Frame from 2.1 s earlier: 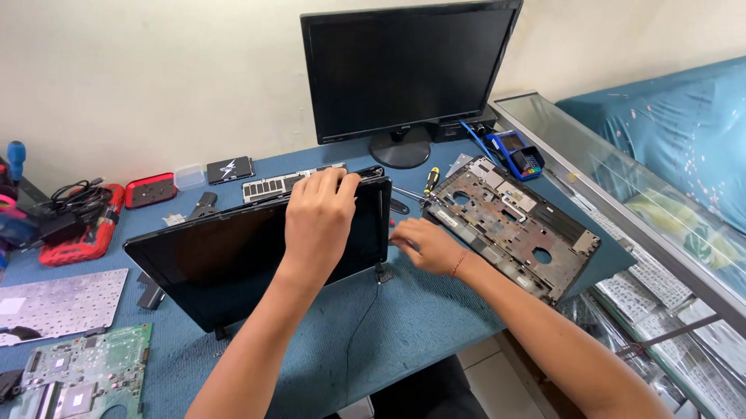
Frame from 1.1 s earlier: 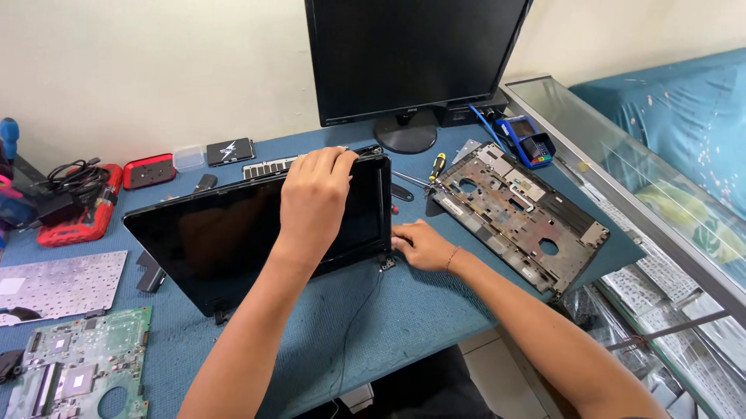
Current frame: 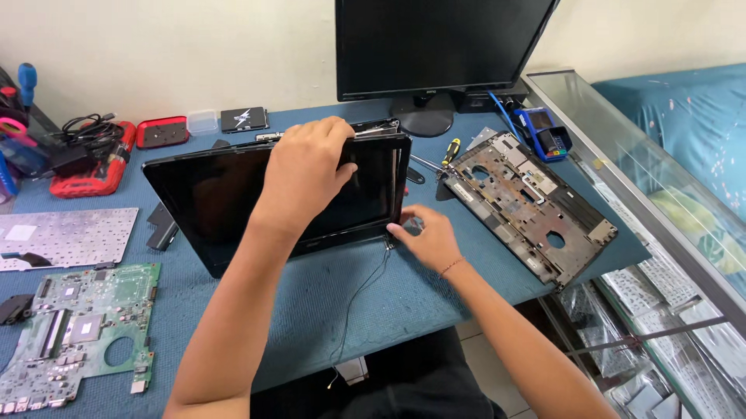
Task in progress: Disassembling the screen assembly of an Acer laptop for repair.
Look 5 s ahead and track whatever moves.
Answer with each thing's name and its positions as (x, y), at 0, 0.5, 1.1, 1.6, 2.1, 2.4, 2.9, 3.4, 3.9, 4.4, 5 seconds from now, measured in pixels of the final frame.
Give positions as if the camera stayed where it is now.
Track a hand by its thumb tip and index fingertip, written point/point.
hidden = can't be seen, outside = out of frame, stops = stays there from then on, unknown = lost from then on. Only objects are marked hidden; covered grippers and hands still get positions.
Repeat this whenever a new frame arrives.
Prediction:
black Acer laptop screen assembly: (286, 200) (300, 206) (306, 207) (284, 222) (286, 227) (276, 224) (274, 225) (266, 227) (263, 229) (266, 232) (250, 222)
metal pry tool with yellow-white handle: (413, 223) (414, 237) (411, 243) (341, 215) (239, 156) (221, 157) (217, 159) (191, 165) (155, 176) (144, 183) (266, 163)
left hand: (344, 170)/(346, 137) (303, 171)/(294, 155) (210, 207)/(189, 169) (206, 208)/(183, 174) (195, 196)/(150, 177) (190, 197)/(142, 183) (196, 196)/(139, 184) (192, 202)/(78, 190) (191, 211)/(108, 192) (186, 207)/(133, 208) (163, 208)/(150, 223)
right hand: (389, 228)/(397, 218) (395, 234)/(397, 230) (389, 235)/(397, 227) (356, 187)/(331, 164) (223, 153)/(224, 144) (208, 158)/(207, 149) (196, 159)/(200, 155) (174, 164)/(183, 163) (133, 181)/(144, 175) (120, 190)/(153, 182) (250, 188)/(265, 163)

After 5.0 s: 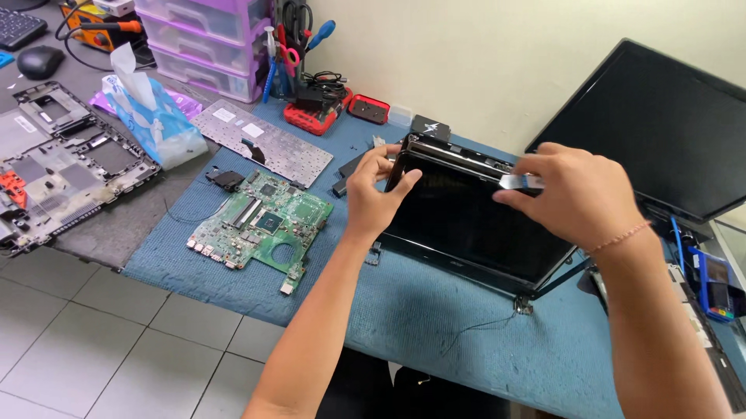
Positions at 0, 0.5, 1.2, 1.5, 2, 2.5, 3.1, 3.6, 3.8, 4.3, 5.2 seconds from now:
black Acer laptop screen assembly: (472, 219) (478, 211) (481, 207) (496, 200) (574, 175) (587, 191) (584, 231) (591, 227) (589, 223) (584, 211) (596, 215)
metal pry tool with yellow-white handle: (521, 182) (579, 246) (582, 250) (593, 254) (580, 265) (596, 269) outside outside outside (514, 278) hidden
left hand: (415, 173)/(398, 179) (413, 162)/(405, 146) (408, 180)/(400, 159) (425, 183)/(419, 154) (520, 148)/(570, 104) (557, 159)/(639, 136) (576, 213)/(662, 163) (611, 199)/(621, 144) (606, 201)/(613, 141) (554, 178)/(606, 140) (555, 181)/(605, 139)
right hand: (498, 194)/(514, 181) (595, 212)/(584, 213) (562, 229)/(555, 240) (574, 236)/(565, 246) (620, 238)/(576, 222) (630, 245)/(597, 232) outside outside outside (612, 228)/(593, 221) (491, 271)/(485, 275)

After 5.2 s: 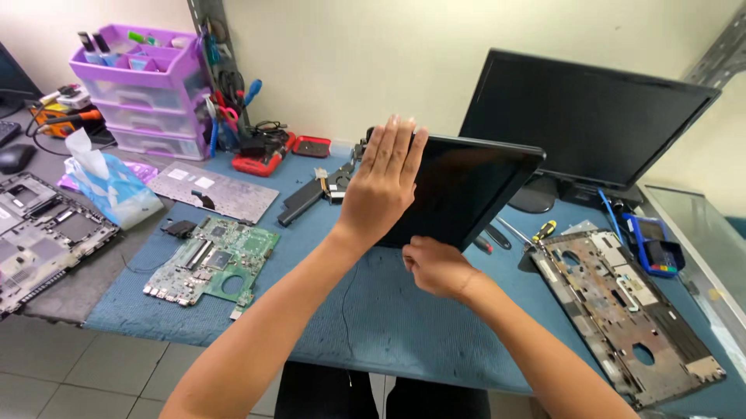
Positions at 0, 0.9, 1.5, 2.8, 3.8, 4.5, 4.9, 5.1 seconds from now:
black Acer laptop screen assembly: (443, 192) (440, 201) (423, 199) (409, 198) (409, 202) (408, 200) (414, 200) (418, 194)
metal pry tool with yellow-white handle: hidden (448, 139) (416, 136) (413, 139) hidden (390, 125) (392, 127) (406, 141)
left hand: (409, 171)/(425, 130) (412, 178)/(429, 140) (375, 201)/(343, 172) (364, 158)/(360, 132) (365, 159)/(360, 122) (369, 159)/(363, 121) (363, 178)/(354, 147) (369, 209)/(358, 184)
right hand: (414, 265)/(411, 270) (459, 140)/(450, 135) (420, 135)/(423, 134) (395, 136)/(421, 137) (378, 138)/(393, 134) (375, 129)/(395, 139) (392, 153)/(400, 121) (409, 156)/(408, 130)

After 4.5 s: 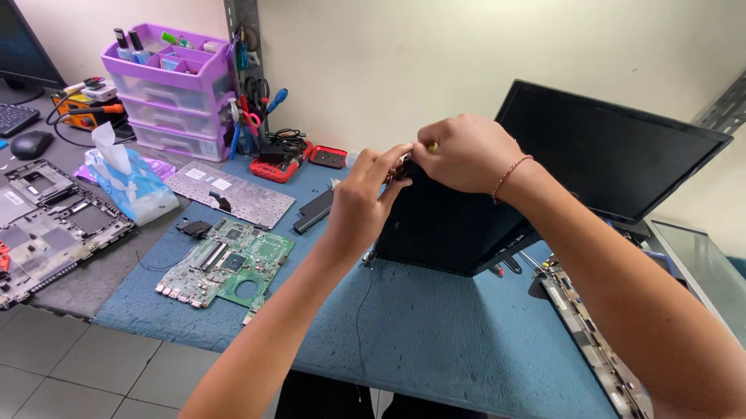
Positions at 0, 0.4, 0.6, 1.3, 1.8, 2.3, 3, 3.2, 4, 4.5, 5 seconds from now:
black Acer laptop screen assembly: (443, 221) (447, 222) (447, 216) (423, 209) (437, 239) (443, 237) (436, 234) stops
metal pry tool with yellow-white handle: (430, 148) (433, 150) (443, 165) (556, 217) (557, 267) (577, 268) (494, 211) (494, 209) (493, 212) stops
left hand: (408, 178)/(407, 142) (395, 196)/(390, 165) (394, 226)/(386, 201) (364, 196)/(381, 170) (422, 214)/(436, 208) (424, 204)/(433, 200) (434, 200)/(428, 199) (432, 200)/(428, 199) (426, 199)/(428, 197) (413, 206)/(429, 198) (415, 207)/(428, 202)
right hand: (416, 151)/(433, 161) (430, 175)/(440, 145) (444, 179)/(446, 154) (518, 192)/(531, 186) (525, 247)/(537, 244) (577, 272)/(579, 249) (497, 221)/(494, 211) (498, 218)/(496, 210) (505, 214)/(506, 214) (498, 214)/(498, 214) (493, 213)/(501, 217)

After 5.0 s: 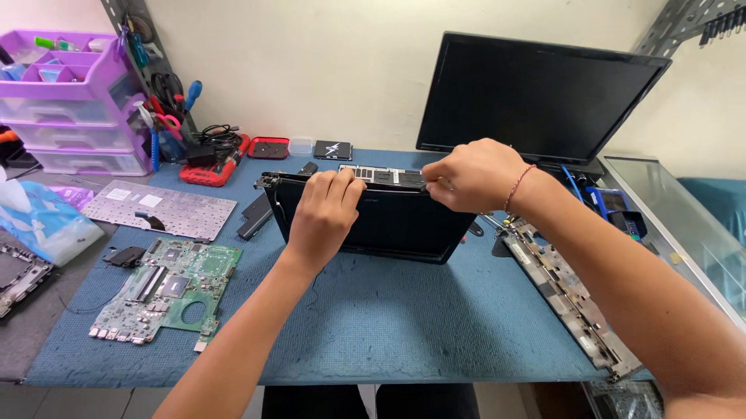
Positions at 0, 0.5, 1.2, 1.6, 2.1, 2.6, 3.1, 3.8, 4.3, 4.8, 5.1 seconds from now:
metal pry tool with yellow-white handle: (425, 183) (427, 182) (438, 179) (451, 182) (453, 186) (456, 187) (457, 182) (448, 175) (447, 177) (445, 179) (436, 182)
left hand: (347, 192)/(359, 184) (349, 190)/(359, 184) (348, 191)/(359, 183) (361, 199)/(363, 180) (362, 201)/(363, 183) (358, 199)/(361, 184) (360, 200)/(361, 184) (389, 202)/(384, 172) (442, 197)/(429, 177) (435, 195)/(427, 180) (433, 198)/(425, 181)
right hand: (429, 184)/(440, 187) (427, 184)/(439, 192) (444, 181)/(453, 181) (455, 177)/(460, 181) (461, 180)/(458, 183) (458, 185)/(465, 186) (453, 183)/(462, 187) (458, 173)/(453, 171) (456, 175)/(450, 174) (456, 180)/(455, 174) (446, 183)/(446, 182)

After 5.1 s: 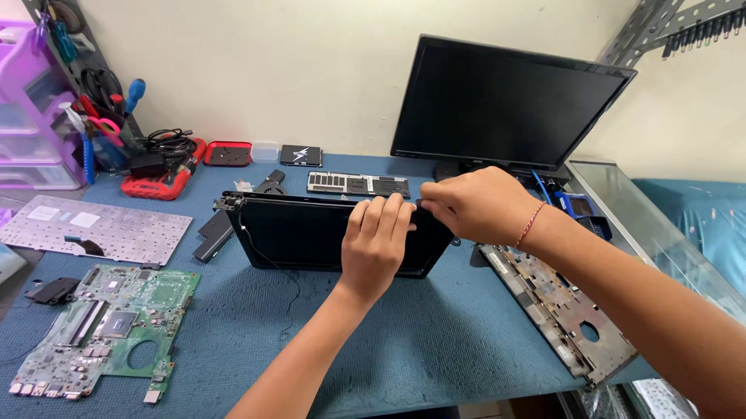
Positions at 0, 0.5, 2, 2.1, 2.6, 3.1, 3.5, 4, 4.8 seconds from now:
left hand: (417, 220)/(409, 203) (418, 222)/(407, 202) (416, 222)/(408, 202) (416, 224)/(409, 204) (419, 215)/(410, 201) (415, 217)/(410, 201) (417, 216)/(409, 202) (417, 211)/(405, 206) (407, 198)/(411, 194)
right hand: (431, 204)/(430, 203) (421, 201)/(428, 204) (446, 202)/(460, 205) (450, 204)/(463, 205) (445, 199)/(457, 200) (445, 200)/(462, 206) (448, 201)/(448, 199) (435, 208)/(456, 215) (443, 197)/(450, 198)

